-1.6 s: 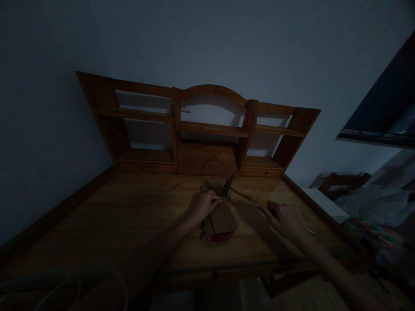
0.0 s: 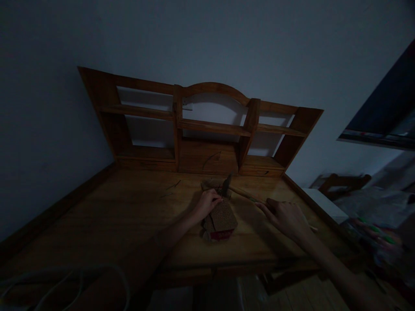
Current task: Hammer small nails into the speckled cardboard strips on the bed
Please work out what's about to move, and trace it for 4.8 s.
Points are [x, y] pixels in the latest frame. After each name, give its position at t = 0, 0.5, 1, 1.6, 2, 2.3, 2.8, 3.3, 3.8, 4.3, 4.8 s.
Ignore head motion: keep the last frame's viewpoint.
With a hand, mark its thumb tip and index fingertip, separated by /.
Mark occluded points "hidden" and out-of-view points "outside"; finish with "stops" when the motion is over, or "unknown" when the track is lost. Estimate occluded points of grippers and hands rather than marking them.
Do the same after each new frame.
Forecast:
hammer with wooden handle: [250, 199] [255, 195] [265, 194] [260, 198] [255, 200] [254, 200] [254, 202] [253, 202] [253, 203] stops
left hand: [222, 200]/[223, 201] [221, 198]/[222, 200] [218, 190]/[222, 187] [218, 194]/[226, 192] [219, 189]/[224, 189] [217, 190]/[225, 186] [216, 192]/[226, 187] [215, 190]/[225, 185] [214, 192]/[226, 186] stops
right hand: [260, 206]/[269, 211] [267, 206]/[276, 212] [274, 207]/[276, 214] [270, 212]/[272, 216] [267, 213]/[269, 218] [264, 213]/[267, 218] [266, 214]/[269, 220] [266, 215]/[270, 222] stops

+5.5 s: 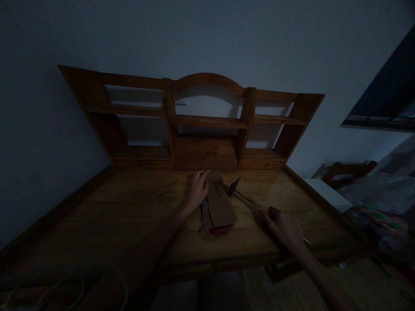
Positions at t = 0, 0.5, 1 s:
small metal nail: [165, 194] [165, 184] [165, 175]

